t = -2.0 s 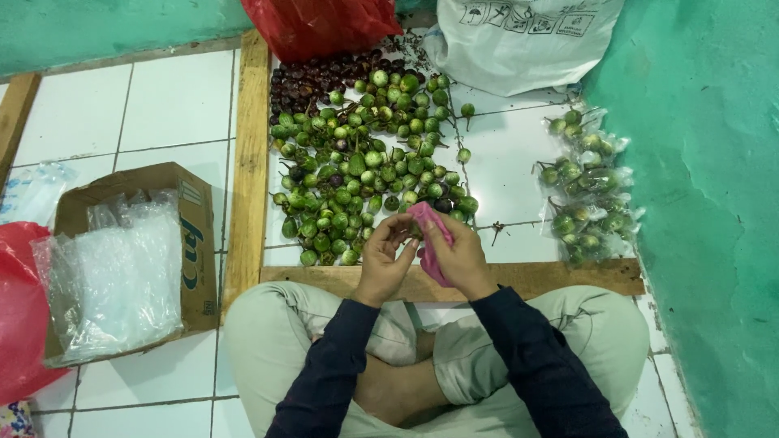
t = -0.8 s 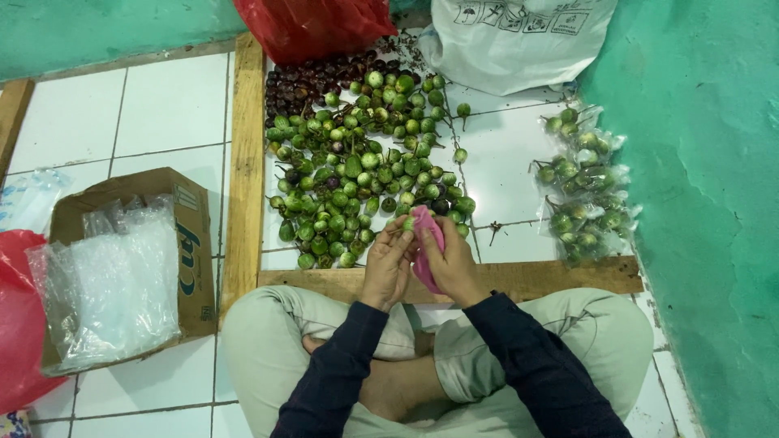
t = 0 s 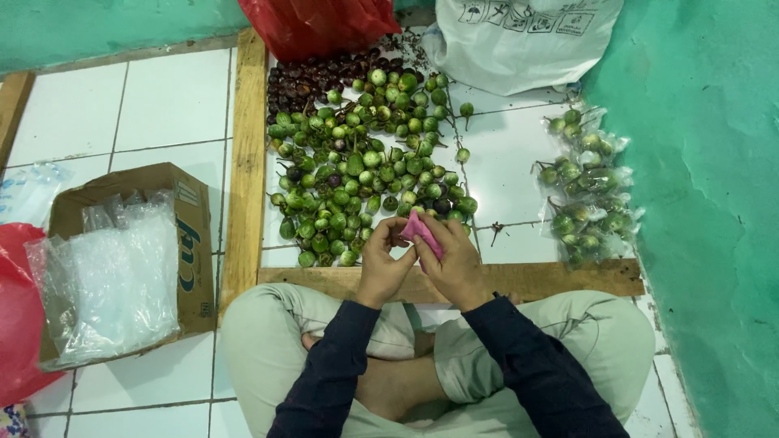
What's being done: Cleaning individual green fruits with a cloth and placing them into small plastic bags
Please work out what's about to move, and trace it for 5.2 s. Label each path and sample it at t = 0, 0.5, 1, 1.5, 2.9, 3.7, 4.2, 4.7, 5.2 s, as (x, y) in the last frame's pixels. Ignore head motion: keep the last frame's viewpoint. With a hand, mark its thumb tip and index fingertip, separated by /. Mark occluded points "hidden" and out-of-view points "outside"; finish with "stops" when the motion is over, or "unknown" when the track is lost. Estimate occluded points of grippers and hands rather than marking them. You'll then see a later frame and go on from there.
pink cloth: (420, 232) (438, 250) (436, 263) (465, 260) (486, 230) (495, 214) (455, 229) (480, 221) (449, 235)
small round green fruit: (419, 230) (424, 234) (418, 241) (399, 277) hidden hidden hidden hidden hidden
left hand: (422, 246)/(410, 221) (426, 247)/(420, 227) (425, 251)/(420, 229) (407, 283)/(398, 272) (413, 279)/(415, 267) (437, 256)/(436, 256) (441, 242)/(448, 248) (420, 247)/(425, 249) (424, 240)/(427, 243)
right hand: (415, 240)/(420, 216) (428, 225)/(420, 227) (414, 227)/(414, 241) (441, 237)/(446, 249) (490, 182)/(477, 192) (504, 186)/(495, 200) (441, 223)/(450, 210) (490, 191)/(475, 203) (447, 208)/(441, 218)

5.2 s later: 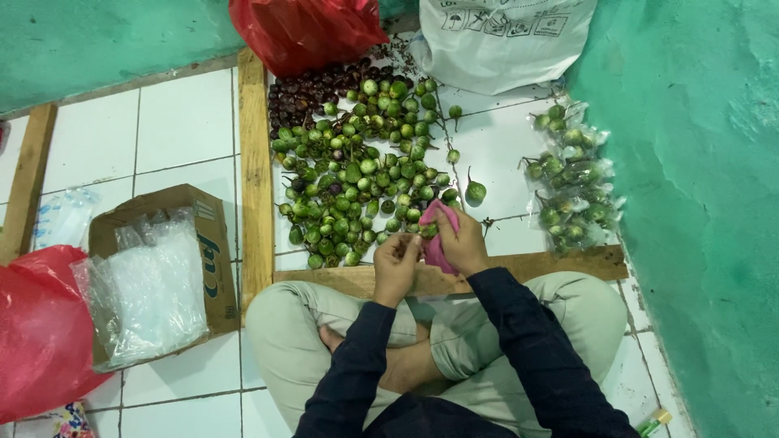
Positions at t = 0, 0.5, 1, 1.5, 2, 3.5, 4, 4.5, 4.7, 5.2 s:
pink cloth: (438, 234) (437, 226) (418, 227) (435, 228) (423, 233) (428, 272) (417, 255) (408, 256) (412, 252) (386, 257)
small round green fruit: (427, 230) (415, 227) hidden hidden hidden (393, 249) (395, 252) (398, 255) hidden hidden
left hand: (417, 238)/(420, 241) (421, 237)/(408, 218) (406, 231)/(395, 220) (427, 241)/(425, 230) (420, 236)/(414, 221) (393, 253)/(385, 242) (411, 262)/(411, 251) (401, 258)/(397, 259) (405, 259)/(399, 256) (371, 249)/(372, 250)
right hand: (434, 210)/(430, 219) (432, 215)/(440, 208) (416, 233)/(414, 213) (421, 229)/(425, 218) (418, 231)/(410, 210) (408, 246)/(403, 249) (404, 252)/(412, 248) (400, 253)/(407, 248) (402, 249)/(410, 240) (397, 279)/(384, 261)

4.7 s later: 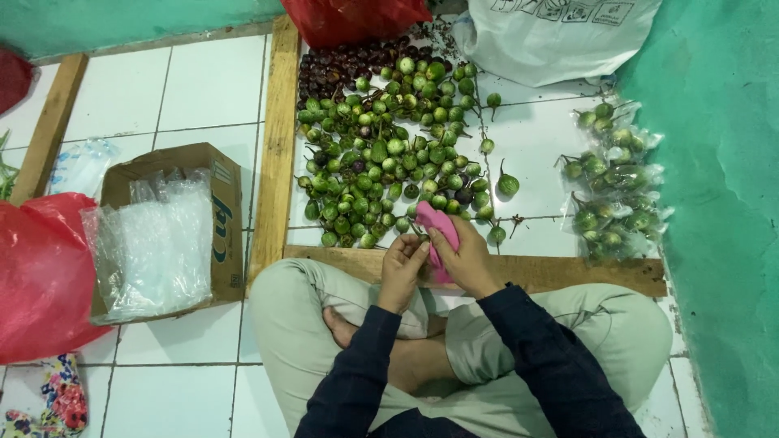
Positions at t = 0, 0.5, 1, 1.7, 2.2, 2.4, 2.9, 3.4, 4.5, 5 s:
pink cloth: (437, 235) (409, 236) (412, 245) (562, 170) (586, 151) (593, 146) (603, 145) (600, 148) (565, 156) (552, 161)
left hand: (426, 244)/(420, 240) (390, 230)/(391, 231) (396, 230)/(396, 230) (404, 269)/(392, 268) (413, 250)/(391, 239) (444, 229)/(428, 216) (477, 212)/(479, 197) (512, 197)/(513, 180) (447, 199)/(445, 182) (466, 182)/(462, 162)
right hand: (426, 229)/(435, 222) (417, 262)/(405, 240) (420, 267)/(409, 238) (547, 172)/(557, 153) (607, 132)/(598, 133) (611, 129)/(603, 129) (621, 130)/(615, 130) (616, 136)/(612, 134) (577, 141)/(576, 141) (558, 142)/(551, 144)

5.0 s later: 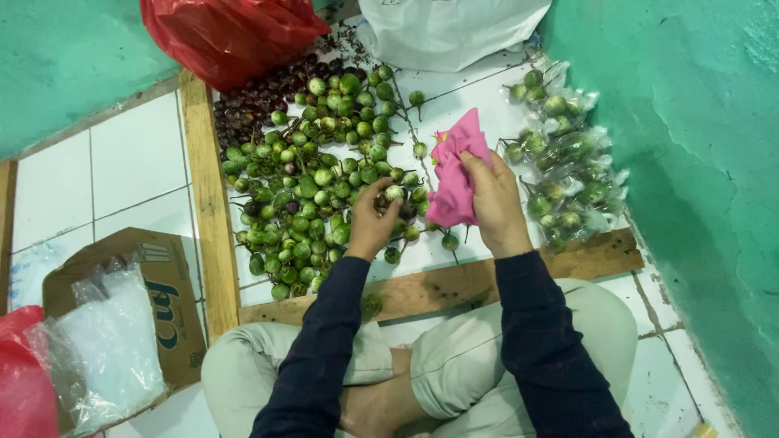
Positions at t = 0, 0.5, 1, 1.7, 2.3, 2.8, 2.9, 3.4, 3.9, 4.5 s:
pink cloth: (456, 173) (410, 212) (386, 247) (370, 243) (376, 244) (369, 238) (378, 239) (362, 253) (385, 292) (366, 263)
pale green round fruit: (393, 193) (400, 238) (364, 226) hidden hidden (357, 237) (363, 236) (366, 245) (369, 253) hidden
left hand: (398, 201)/(390, 180) (409, 246)/(380, 201) (366, 233)/(356, 219) (364, 241)/(356, 241) (372, 245)/(361, 225) (355, 239)/(357, 225) (363, 242)/(365, 231) (353, 241)/(352, 228) (373, 259)/(366, 240) (368, 261)/(360, 246)
right hand: (456, 151)/(451, 154) (394, 211)/(408, 211) (396, 214)/(376, 221) (357, 255)/(366, 237) (369, 243)/(372, 222) (365, 234)/(364, 239) (362, 228)/(366, 234) (355, 256)/(352, 237) (362, 247)/(371, 272) (356, 246)/(355, 241)

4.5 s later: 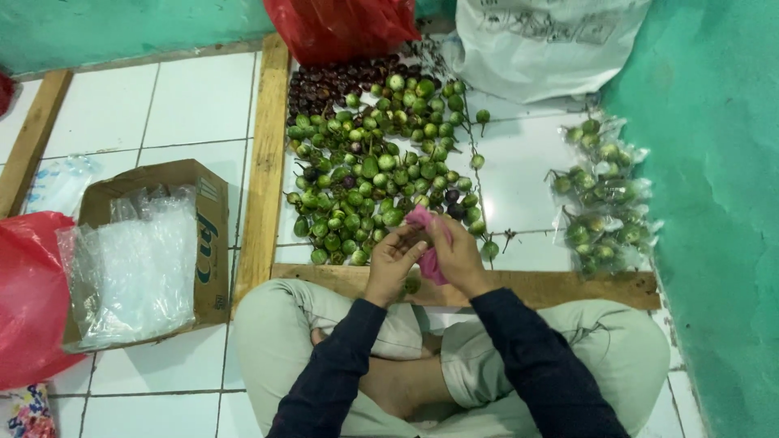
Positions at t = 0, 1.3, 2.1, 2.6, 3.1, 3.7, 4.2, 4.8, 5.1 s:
pink cloth: (428, 243) (433, 244) (437, 240) (451, 239) (455, 256) (448, 291) stops
pale green round fruit: hidden (420, 226) (406, 244) (397, 256) (436, 290) hidden hidden hidden (408, 285)
left hand: (425, 244)/(419, 229) (421, 239)/(419, 221) (432, 248)/(415, 213) (405, 256)/(398, 242) (442, 298)/(432, 286) (425, 292)/(425, 277) (423, 294)/(418, 275) (258, 292)/(245, 274) (149, 299)/(130, 294)
right hand: (426, 225)/(420, 221) (425, 224)/(421, 233) (434, 221)/(433, 237) (445, 226)/(448, 229) (442, 243)/(452, 242) (438, 296)/(448, 270) (446, 278)/(461, 254) (311, 287)/(310, 279) (170, 312)/(172, 303)

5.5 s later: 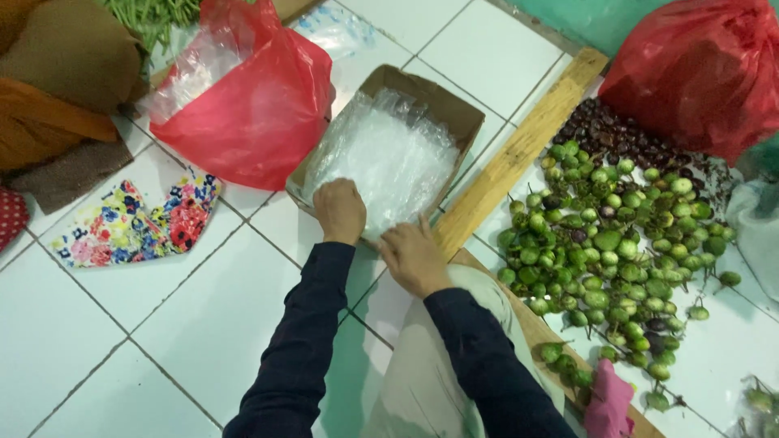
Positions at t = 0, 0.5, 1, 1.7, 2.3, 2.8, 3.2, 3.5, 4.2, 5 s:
pale green round fruit: (582, 380) (582, 380) (582, 380) hidden hidden hidden (661, 392) outside (688, 369) (694, 377)
small clear plastic bag: hidden (503, 215) (662, 327) (688, 334) (680, 333) (645, 317) (640, 313) (679, 345) (652, 351) (660, 361)
left hand: (351, 189)/(353, 199) (459, 246)/(464, 238) (662, 317)/(675, 296) (647, 346)/(648, 344) (640, 353)/(638, 334) (619, 304)/(619, 308) (615, 301)/(623, 298) (644, 331)/(645, 331) (635, 339)/(644, 335) (652, 348)/(656, 350)
right hand: (376, 244)/(381, 239) (516, 219)/(511, 212) (686, 337)/(680, 323) (681, 364)/(680, 350) (681, 378)/(679, 346) (563, 389)/(576, 360) (627, 395)/(620, 371) (726, 382)/(733, 356) (655, 375)/(664, 348) (669, 374)/(686, 350)

